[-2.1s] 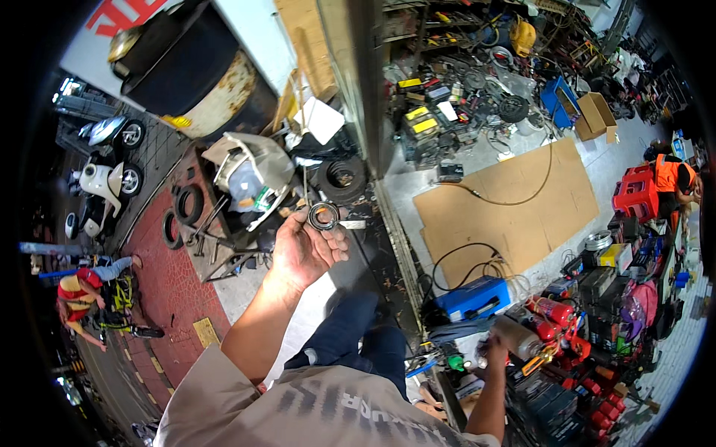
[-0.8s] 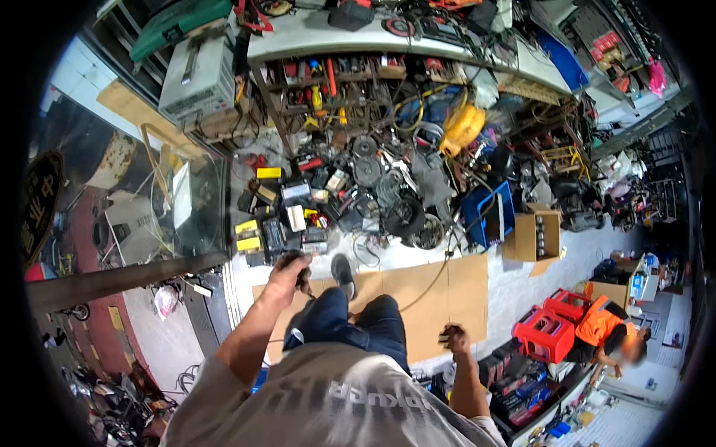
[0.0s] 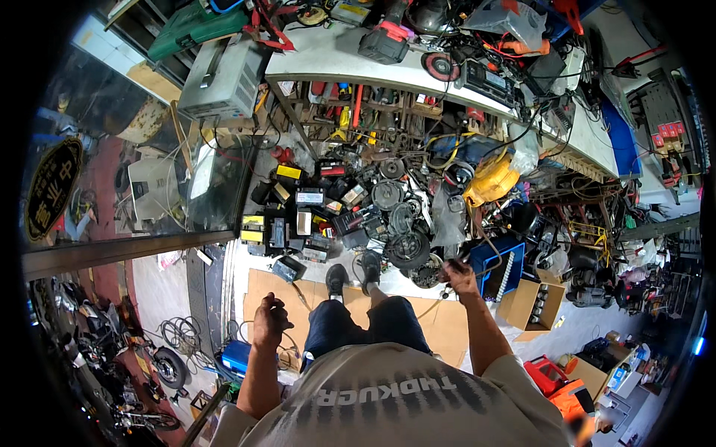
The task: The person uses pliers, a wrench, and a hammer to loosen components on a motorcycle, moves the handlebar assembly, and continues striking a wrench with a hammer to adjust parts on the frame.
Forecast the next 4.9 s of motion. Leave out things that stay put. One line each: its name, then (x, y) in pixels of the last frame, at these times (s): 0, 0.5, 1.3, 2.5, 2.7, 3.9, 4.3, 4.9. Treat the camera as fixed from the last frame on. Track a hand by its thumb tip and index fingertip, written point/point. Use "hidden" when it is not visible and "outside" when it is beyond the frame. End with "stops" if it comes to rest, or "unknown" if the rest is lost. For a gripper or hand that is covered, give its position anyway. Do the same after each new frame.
steel bearing ring: (276, 310) (286, 300) (279, 318) hidden hidden (275, 394) (256, 397) (195, 399)
left hand: (267, 295)/(278, 304) (280, 281)/(289, 292) (270, 299)/(269, 318) (345, 216)/(356, 219) (351, 206)/(366, 212) (264, 399)/(271, 389) (250, 401)/(252, 392) (211, 386)/(206, 383)
right hand: (446, 265)/(443, 265) (467, 312)/(465, 315) (458, 290)/(458, 294) (388, 92)/(402, 93) (400, 106)/(409, 102) (258, 248)/(262, 234) (227, 294)/(231, 286) (122, 253)/(124, 256)

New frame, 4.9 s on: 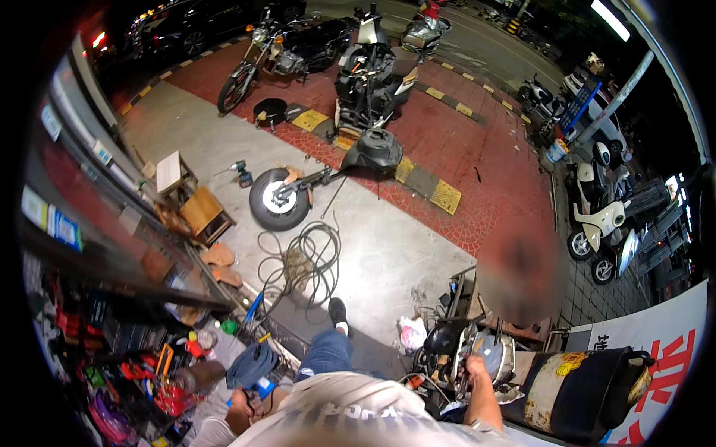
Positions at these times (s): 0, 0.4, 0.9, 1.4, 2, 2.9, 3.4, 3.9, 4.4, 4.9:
steel bearing ring: (221, 347) (229, 269) (254, 173) (296, 119) (334, 78) hidden hidden (363, 92) stops
adjustable wrench: hidden hidden (418, 179) (384, 183) (270, 160) (262, 135) (323, 109) (355, 91) stops
left hand: (240, 382)/(248, 390) (244, 258)/(256, 268) (245, 165)/(250, 167) (283, 93)/(283, 98) (330, 77)/(336, 83) (329, 91)/(339, 95) (357, 97)/(365, 98) (357, 91)/(365, 93) (357, 89)/(364, 90) (357, 91)/(371, 97)
right hand: (464, 357)/(458, 358) (424, 309)/(426, 312) (413, 176)/(412, 178) (376, 182)/(376, 184) (274, 162)/(274, 158) (266, 135)/(266, 135) (325, 107)/(326, 111) (349, 86)/(353, 92) stops

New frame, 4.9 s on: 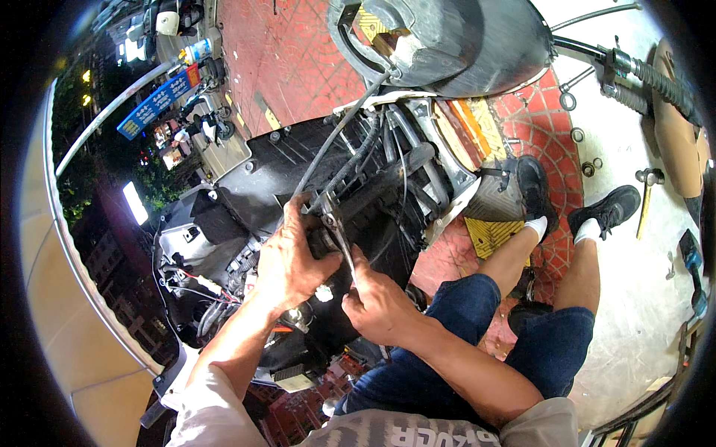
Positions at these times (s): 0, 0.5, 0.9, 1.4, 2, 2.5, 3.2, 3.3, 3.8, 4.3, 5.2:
steel bearing ring: (320, 240) (318, 240) (317, 234) (309, 225) (313, 224) (313, 225) (314, 226) (313, 225) hidden hidden hidden
adjustable wrench: (348, 256) (346, 257) (347, 254) (341, 262) (341, 260) (348, 259) (340, 243) (337, 241) (344, 251) (347, 251) (344, 239)
left hand: (335, 256)/(306, 198) (336, 256)/(313, 200) (333, 250)/(320, 197) (325, 241)/(321, 200) (326, 240)/(326, 202) (270, 278)/(273, 261) (333, 251)/(316, 195) (334, 252)/(313, 194) (300, 340)/(303, 314) (362, 292)/(383, 280) (353, 284)/(371, 282)
right hand: (350, 296)/(362, 249) (348, 300)/(361, 248) (349, 300)/(362, 249) (345, 302)/(357, 249) (348, 306)/(357, 252) (354, 304)/(366, 250) (352, 288)/(359, 235) (351, 282)/(356, 231) (354, 281)/(358, 222) (349, 290)/(355, 223) (328, 246)/(348, 249)

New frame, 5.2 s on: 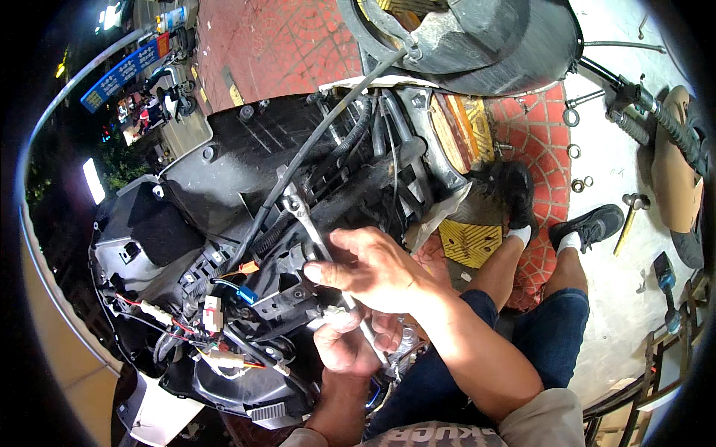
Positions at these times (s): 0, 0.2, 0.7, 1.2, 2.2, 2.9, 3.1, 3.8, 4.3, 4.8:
adjustable wrench: (328, 258) (328, 253) (326, 269) (333, 277) (333, 261) (341, 258) (338, 261) (334, 252) (327, 253) (327, 250)
ball-peen hammer with wooden handle: (629, 219) (629, 219) (629, 219) (629, 219) (633, 223) (543, 247) (381, 238) (349, 234) stops
left hand: (339, 313)/(361, 311) (320, 309)/(357, 303) (298, 297)/(338, 319) (312, 302)/(349, 307) (310, 301)/(358, 317) (319, 299)/(362, 302) (309, 300)/(365, 302) (305, 296)/(366, 311) (306, 302)/(360, 319) (305, 302)/(359, 313)
right hand: (309, 269)/(331, 269) (314, 270)/(337, 275) (303, 272)/(315, 268) (549, 197)/(546, 196) (633, 214)/(638, 224) (518, 253)/(527, 240) (351, 271)/(359, 236) (324, 268)/(332, 252) (326, 275)/(335, 268) (319, 268)/(329, 261)

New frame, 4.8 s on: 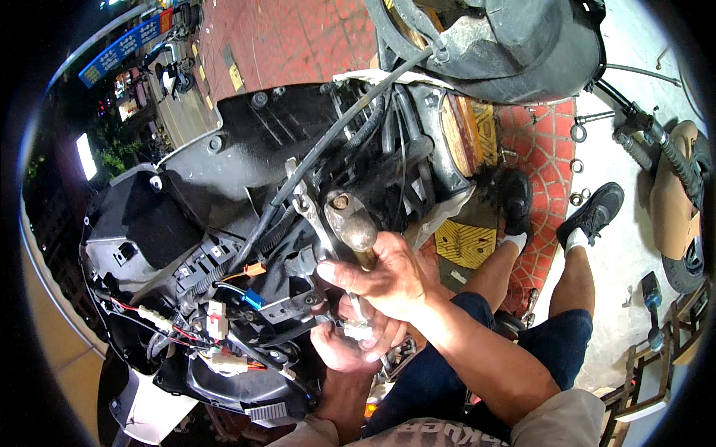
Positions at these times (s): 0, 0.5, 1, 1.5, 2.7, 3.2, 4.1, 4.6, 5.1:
adjustable wrench: (330, 250) (330, 253) (328, 253) (319, 256) (332, 251) (348, 252) (332, 248) (329, 248) (326, 253)
ball-peen hammer with wooden handle: (360, 241) (362, 243) (376, 239) (387, 222) (443, 211) (499, 239) (447, 225) (397, 242) (494, 235)
left hand: (304, 302)/(361, 316) (307, 307)/(362, 317) (305, 312)/(361, 315) (298, 300)/(359, 319) (320, 315)/(365, 314) (330, 299)/(364, 312) (321, 291)/(357, 296) (318, 297)/(352, 309) (312, 309)/(345, 318)
right hand: (323, 270)/(331, 261) (326, 272)/(337, 266) (325, 269)/(333, 264) (325, 271)/(325, 263) (419, 234)/(424, 215) (505, 255)/(485, 280) (451, 228)/(461, 272) (409, 256)/(408, 304) (532, 230)/(520, 249)

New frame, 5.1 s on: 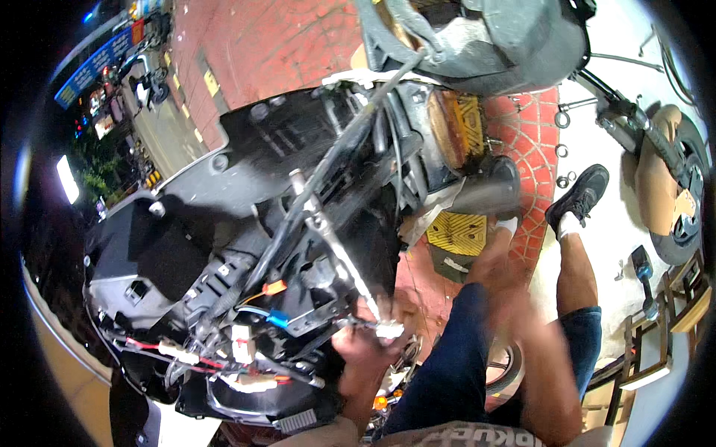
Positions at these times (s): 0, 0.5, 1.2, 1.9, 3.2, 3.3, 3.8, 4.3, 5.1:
steel bearing ring: hidden hidden hidden hidden (332, 238) (338, 247) (392, 220) (383, 196) (364, 215)
adjustable wrench: (343, 259) (342, 240) (347, 242) (346, 237) (371, 281) (375, 278) (437, 226) (425, 200) (408, 196)
ball-peen hammer with wooden handle: (492, 229) (409, 232) (459, 221) (439, 242) hidden hidden hidden hidden hidden
left hand: (335, 315)/(368, 319) (341, 292)/(374, 298) (345, 289)/(375, 296) (329, 294)/(373, 291) (363, 272)/(380, 276) (364, 265)/(381, 275) (450, 237)/(456, 235) (446, 220)/(453, 227) (434, 219)/(431, 221)
right hand: (528, 224)/(518, 241) (425, 242)/(427, 281) (454, 235)/(457, 261) (442, 260)/(452, 292) (334, 231)/(331, 222) (328, 240)/(326, 239) (392, 205)/(388, 209) (392, 206)/(375, 189) (381, 226)/(352, 196)

